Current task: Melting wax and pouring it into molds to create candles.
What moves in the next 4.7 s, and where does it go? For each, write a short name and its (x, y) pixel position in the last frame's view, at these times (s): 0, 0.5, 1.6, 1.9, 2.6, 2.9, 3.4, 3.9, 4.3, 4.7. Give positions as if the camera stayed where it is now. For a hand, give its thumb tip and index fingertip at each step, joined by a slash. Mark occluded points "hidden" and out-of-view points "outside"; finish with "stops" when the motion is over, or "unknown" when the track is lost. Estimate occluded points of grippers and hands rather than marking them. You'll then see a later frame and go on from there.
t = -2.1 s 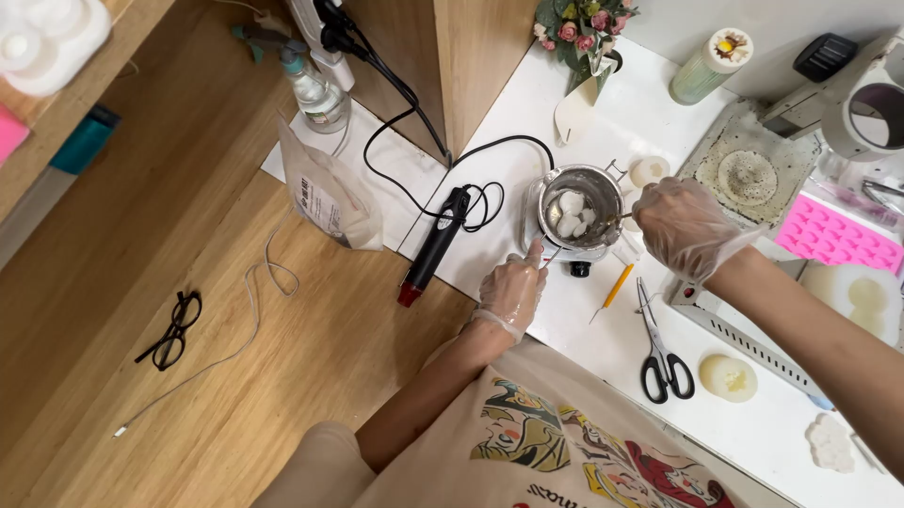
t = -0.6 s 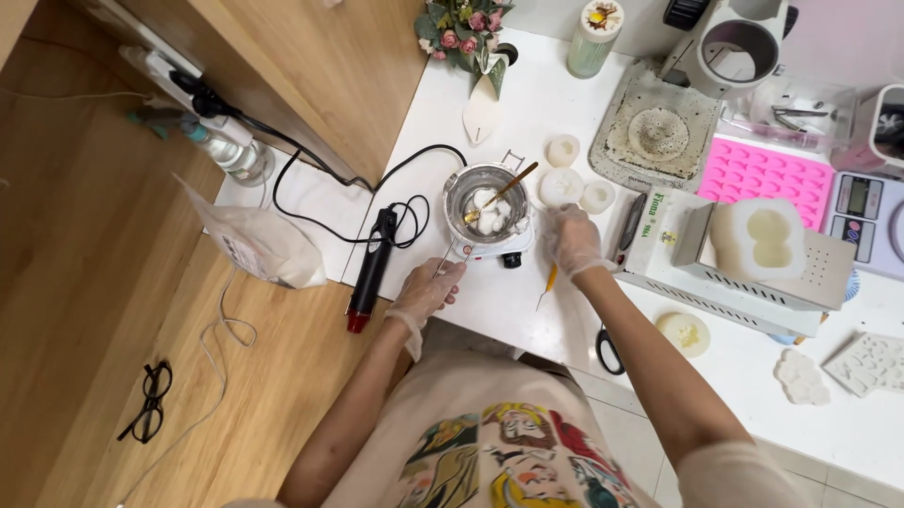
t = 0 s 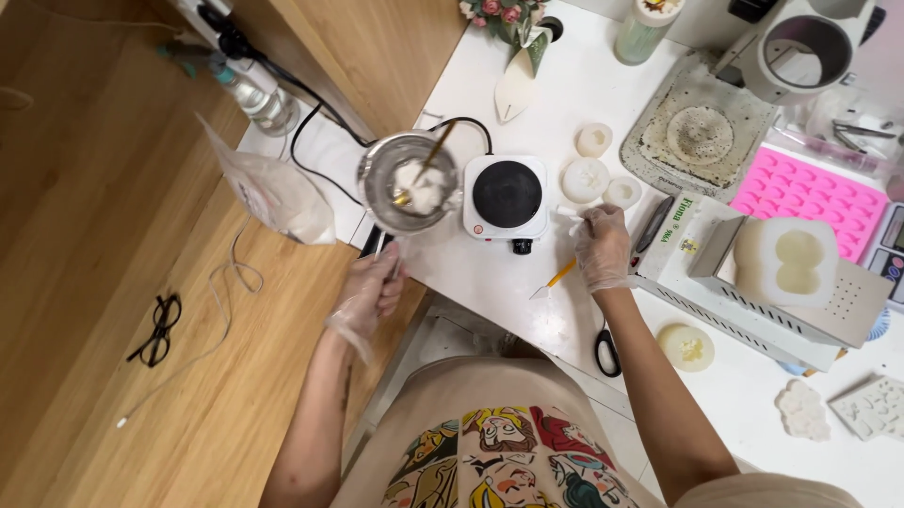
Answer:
steel melting pot with wire handle: (410, 182) (390, 231) (497, 67) (514, 63) (484, 21) outside outside (512, 24) (516, 18) (611, 16)
long gold spoon: (427, 159) (408, 207) outside outside outside outside outside outside outside outside
crumpled white tissue: (568, 214) (536, 212) (627, 127) (641, 70) (620, 80) (593, 96) (674, 54) (719, 22) (618, 102) (788, 175)
left hand: (393, 244)/(400, 275) (382, 300)/(397, 331) (427, 159)/(425, 214) (441, 157)/(441, 213) (425, 130)/(416, 183) (405, 100)/(397, 170) (437, 103)/(427, 169) (523, 152)/(508, 211) (547, 145)/(537, 204) (640, 112)/(611, 161)
right hand: (586, 223)/(585, 213) (552, 213)/(548, 203) (643, 144)/(635, 106) (647, 68)/(675, 26) (627, 99)/(640, 68) (617, 101)/(614, 70) (689, 71)/(688, 34) (722, 46)/(741, 13) (642, 121)/(648, 96) (815, 192)/(823, 164)

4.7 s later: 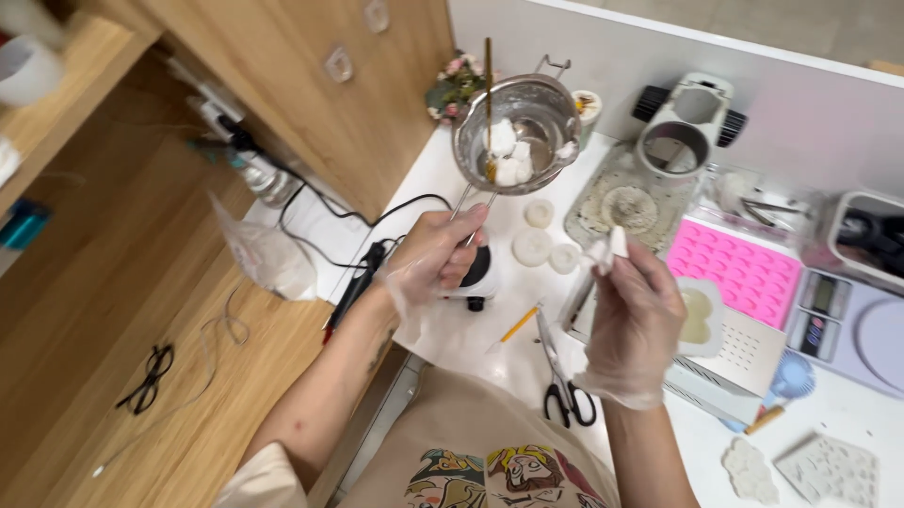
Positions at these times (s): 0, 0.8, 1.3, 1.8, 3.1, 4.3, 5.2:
steel melting pot with wire handle: (516, 134) (690, 129) (703, 137) stops
long gold spoon: (489, 109) (704, 111) (699, 122) stops
crumpled white tissue: (607, 251) (752, 314) (544, 333) (463, 352) (492, 274) (442, 304) (442, 283)
left hand: (486, 208)/(474, 241) (652, 155)/(632, 191) (474, 249)/(480, 253) (459, 355)/(458, 355) (448, 301)/(448, 291) (436, 305)/(442, 298) (445, 298)/(445, 301)
right hand: (626, 264)/(631, 244) (780, 322)/(784, 301) (554, 327)/(556, 321) (458, 362)/(460, 344) (491, 270)/(495, 276) (456, 314)/(457, 310) (536, 362)/(534, 358)

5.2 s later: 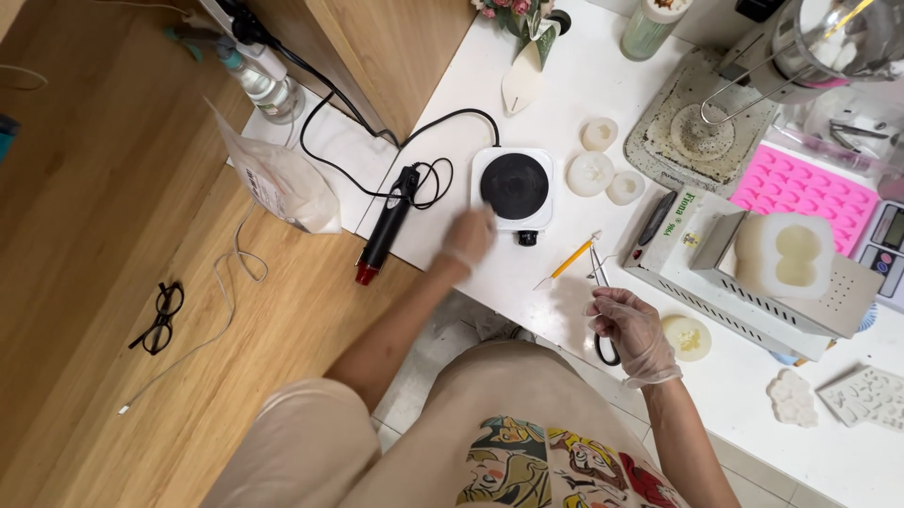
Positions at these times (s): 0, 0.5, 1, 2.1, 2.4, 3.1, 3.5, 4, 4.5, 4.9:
steel melting pot with wire handle: (833, 38) (833, 38) (833, 38) outside outside outside outside outside outside outside
long gold spoon: (845, 20) (845, 20) (845, 20) outside outside outside outside outside outside outside
crumpled white tissue: (487, 212) (477, 184) (703, 254) outside outside hidden hidden hidden outside hidden
left hand: (491, 229)/(491, 232) (476, 198)/(480, 193) (695, 253)/(697, 246) (792, 57)/(752, 53) outside outside outside outside outside outside
right hand: (602, 301)/(597, 295) (619, 300)/(611, 295) (716, 282)/(715, 258) outside outside outside outside outside outside outside

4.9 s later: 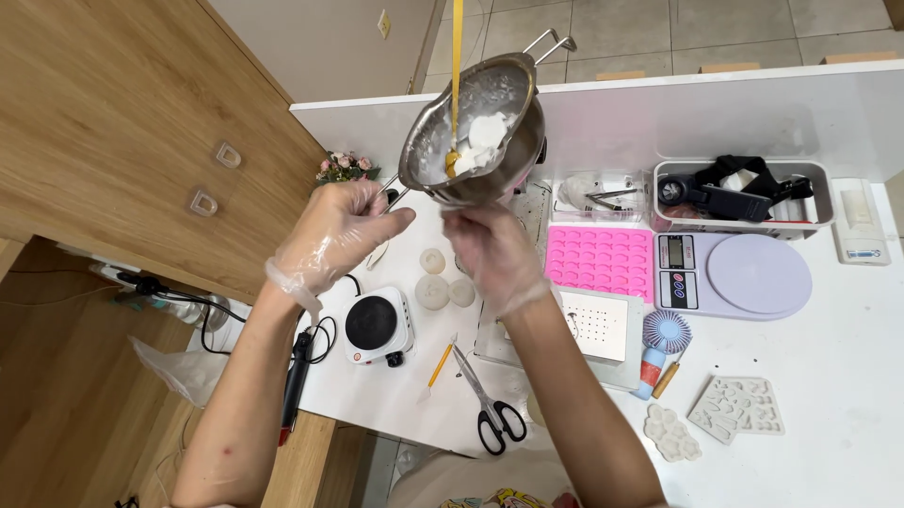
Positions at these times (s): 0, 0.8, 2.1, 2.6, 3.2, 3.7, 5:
steel melting pot with wire handle: (473, 133) (480, 144) (460, 147) (470, 140) (481, 146) (458, 170) (382, 270)
long gold spoon: (455, 85) (459, 92) (429, 131) (432, 134) (445, 140) (423, 162) (350, 258)
crumpled white tissue: hidden hidden (469, 217) (498, 194) hidden hidden (509, 245)
left hand: (409, 219)/(362, 235) (413, 231)/(360, 245) (417, 229)/(381, 248) (442, 229)/(415, 246) (442, 234)/(413, 255) (416, 259)/(375, 289) (363, 339)/(334, 368)
right hand: (474, 203)/(464, 183) (489, 220)/(480, 200) (481, 219)/(478, 217) (505, 197)/(505, 191) (544, 173)/(543, 167) (501, 221)/(484, 197) (506, 245)/(498, 234)

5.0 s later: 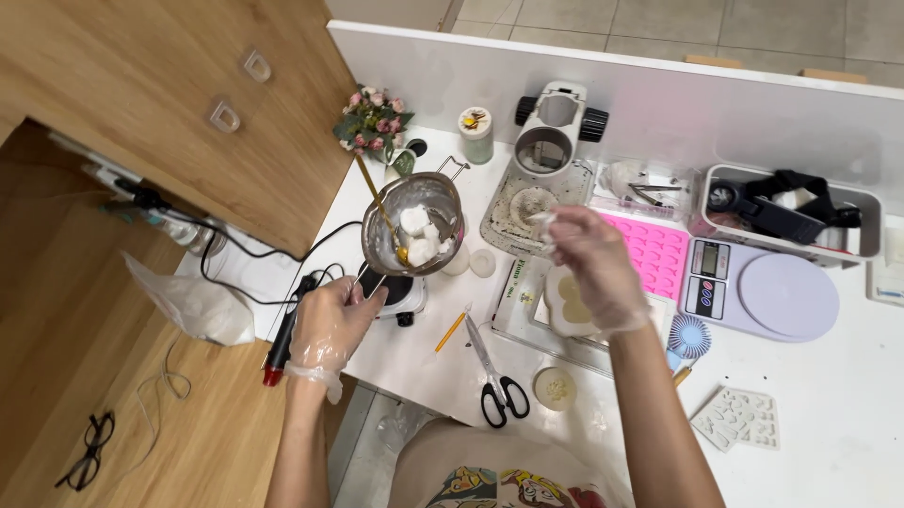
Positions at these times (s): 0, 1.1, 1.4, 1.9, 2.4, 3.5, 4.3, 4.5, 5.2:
steel melting pot with wire handle: (412, 226) (373, 282) stops
long gold spoon: (380, 206) (384, 265) (386, 262) (386, 262) (386, 262) (371, 260) (415, 297) (417, 305) (398, 293)
crumpled white tissue: (544, 226) (422, 193) stops
left hand: (384, 293)/(350, 317) (341, 330)/(321, 329) (315, 324)/(306, 316) (285, 322)/(293, 325) (285, 320)/(294, 326) (317, 332)/(314, 312) (322, 337)/(321, 321) stops
right hand: (557, 224)/(548, 211) (425, 292)/(431, 286) (408, 329)/(420, 323) (413, 334)/(411, 330) (407, 332)/(393, 338) (345, 240)/(355, 240) (419, 299)/(417, 299) (417, 304)/(415, 305) (386, 291)/(390, 290)

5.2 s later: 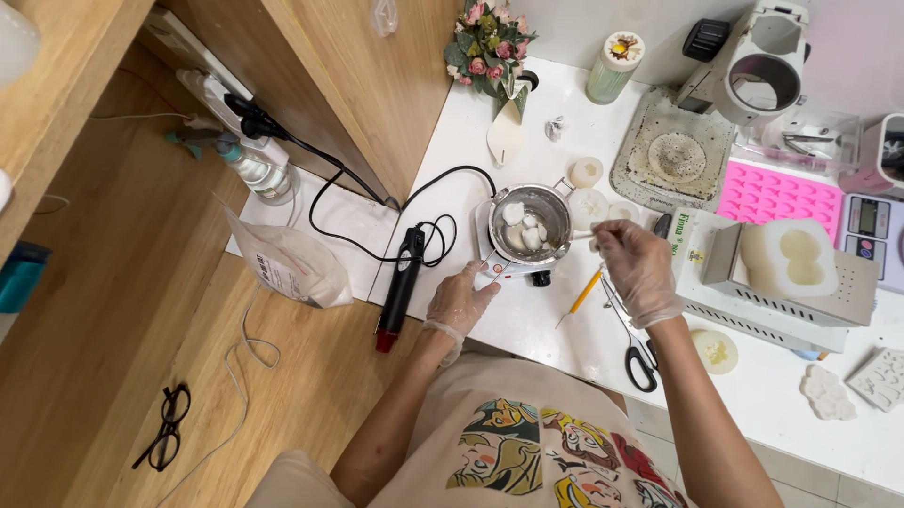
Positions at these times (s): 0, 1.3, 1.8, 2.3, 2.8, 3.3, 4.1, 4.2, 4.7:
long gold spoon: (579, 238) (562, 217) (550, 220) (526, 217) (541, 214) (533, 214) (535, 222) stops
left hand: (497, 288)/(484, 270) (496, 288)/(481, 267) (463, 281)/(441, 266) (391, 375)/(360, 355) (408, 332)/(372, 309) (493, 271)/(476, 237) (477, 263)/(476, 233) stops
right hand: (602, 233)/(596, 233) (582, 214)/(579, 212) (566, 222)/(559, 217) (529, 213)/(526, 205) (555, 209)/(552, 201) (550, 227)/(544, 213) (553, 229)/(539, 216) (558, 233)/(536, 218) (551, 223)/(543, 211)

